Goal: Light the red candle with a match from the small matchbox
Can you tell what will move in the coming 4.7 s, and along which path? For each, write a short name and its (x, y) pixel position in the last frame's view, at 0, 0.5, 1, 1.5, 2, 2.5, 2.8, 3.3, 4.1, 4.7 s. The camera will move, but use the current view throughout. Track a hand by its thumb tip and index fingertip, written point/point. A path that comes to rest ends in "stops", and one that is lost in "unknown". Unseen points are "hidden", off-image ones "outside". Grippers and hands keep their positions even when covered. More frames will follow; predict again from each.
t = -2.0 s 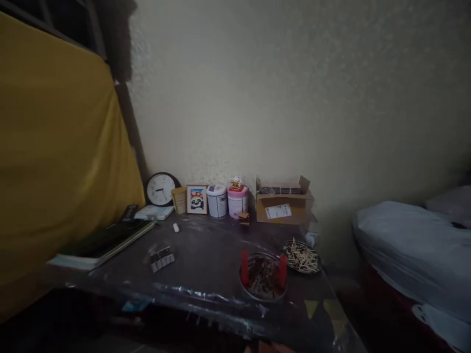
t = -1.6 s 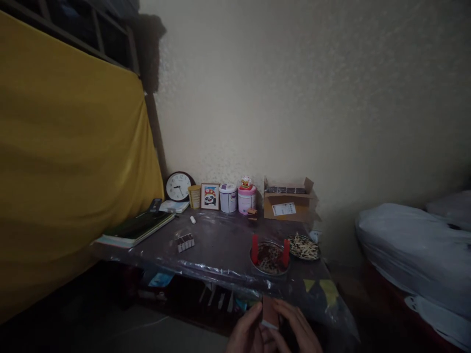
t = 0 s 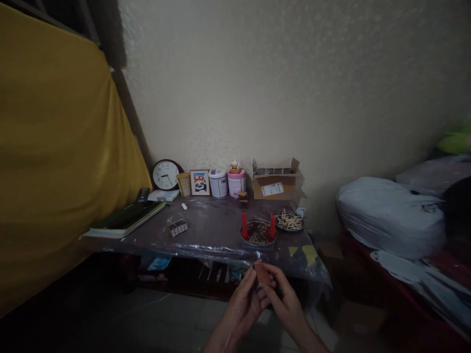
small brown matchbox: (262, 275) (263, 276) (267, 287) (268, 288) (270, 288) (271, 287) (269, 288) (268, 284) (269, 291) (272, 300)
left hand: (255, 270)/(261, 260) (257, 274)/(264, 268) (259, 277)/(268, 273) (261, 280)/(271, 278) (263, 283)/(268, 269) (270, 291)/(270, 270) (270, 288)/(270, 272) (267, 285)/(266, 267) (268, 291)/(269, 274) (275, 301)/(275, 285)
right hand: (265, 284)/(263, 267) (265, 280)/(264, 263) (277, 271)/(273, 276) (275, 271)/(274, 279) (276, 271)/(276, 278) (277, 272)/(277, 280) (276, 272)/(276, 278) (274, 274)/(271, 274) (278, 278)/(274, 279) (281, 292)/(277, 297)

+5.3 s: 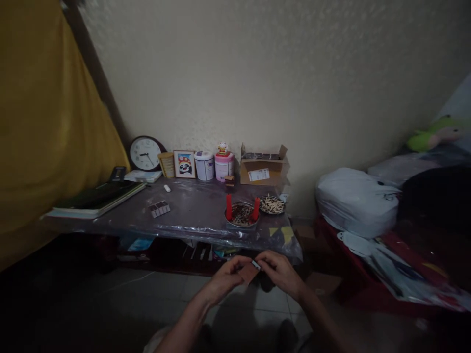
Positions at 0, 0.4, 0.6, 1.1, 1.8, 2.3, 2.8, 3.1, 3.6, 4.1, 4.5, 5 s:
small brown matchbox: (249, 272) (249, 277) (250, 279) (250, 281) (250, 271) (246, 259) (242, 254) stops
wooden match: hidden hidden hidden hidden (261, 260) (260, 254) (249, 259) hidden hidden hidden hidden (271, 240)
left hand: (246, 281)/(252, 262) (253, 279)/(254, 266) (253, 281)/(254, 267) (251, 283)/(254, 270) (250, 276)/(252, 261) (247, 266)/(245, 251) (244, 260)/(241, 245) (244, 261)/(242, 244) (244, 261)/(240, 243) (244, 261)/(242, 244) (245, 262)/(243, 245) (241, 257)/(241, 247)
right hand: (259, 261)/(255, 264) (260, 271)/(255, 274) (259, 273)/(256, 277) (260, 274)/(256, 277) (264, 262)/(263, 263) (260, 252)/(261, 253) (250, 260)/(254, 262) (251, 259)/(254, 261) (252, 259)/(257, 262) (252, 260)/(256, 262) (252, 261)/(256, 263) (269, 241)/(273, 241)

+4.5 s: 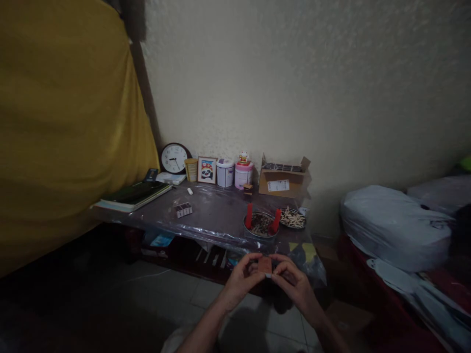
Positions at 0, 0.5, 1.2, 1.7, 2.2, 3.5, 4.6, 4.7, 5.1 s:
wooden match: hidden (293, 256) (290, 259) (286, 259) (281, 259) (272, 259) stops
left hand: (265, 275)/(263, 257) (261, 269)/(261, 259) (260, 269)/(261, 258) (259, 268)/(260, 259) (257, 264)/(258, 259) (260, 261)/(259, 257) stops
right hand: (273, 275)/(276, 278) (291, 257)/(294, 257) (295, 256)/(292, 256) (290, 258)/(289, 257) (286, 258)/(283, 260) (278, 265)/(273, 261) stops

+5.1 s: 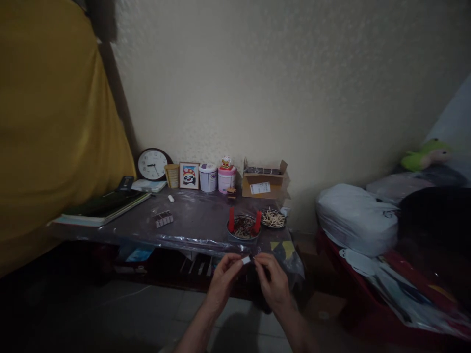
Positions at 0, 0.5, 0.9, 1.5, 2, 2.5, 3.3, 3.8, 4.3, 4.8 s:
small brown matchbox: (246, 260) (243, 259) (239, 256) (238, 256) stops
wooden match: (253, 259) (261, 252) (273, 248) (276, 247) (273, 247) (271, 239) (270, 217) (265, 213) stops
left hand: (240, 262)/(240, 260) (238, 261)/(239, 259) (234, 258)/(236, 259) (233, 258)/(235, 259) stops
right hand: (260, 264)/(256, 262) (265, 258)/(258, 256) (278, 251)/(275, 253) (283, 250)/(280, 251) (280, 251)/(277, 250) (277, 244)/(275, 243) (276, 220)/(275, 221) (271, 215)/(271, 215) stops

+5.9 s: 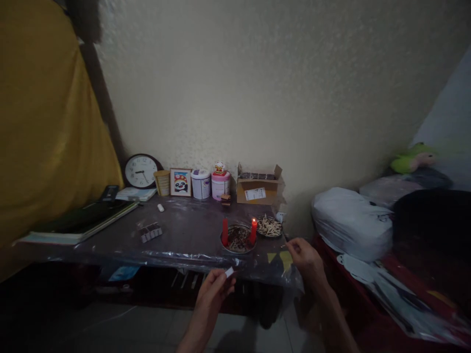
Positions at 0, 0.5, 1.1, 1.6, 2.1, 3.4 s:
small brown matchbox: (229, 272) (229, 273) (230, 273) (238, 282) (240, 286) (239, 290)
wooden match: (286, 237) (286, 238) (273, 226) hidden hidden hidden
left hand: (225, 274)/(227, 277) (225, 274)/(227, 277) (227, 274)/(228, 277) (234, 283)/(233, 284) (241, 290)/(237, 283) (239, 300)/(244, 284)
right hand: (287, 241)/(291, 247) (289, 243)/(290, 245) (274, 227)/(276, 228) (261, 261)/(259, 266) (246, 293)/(244, 284) (245, 301)/(240, 289)

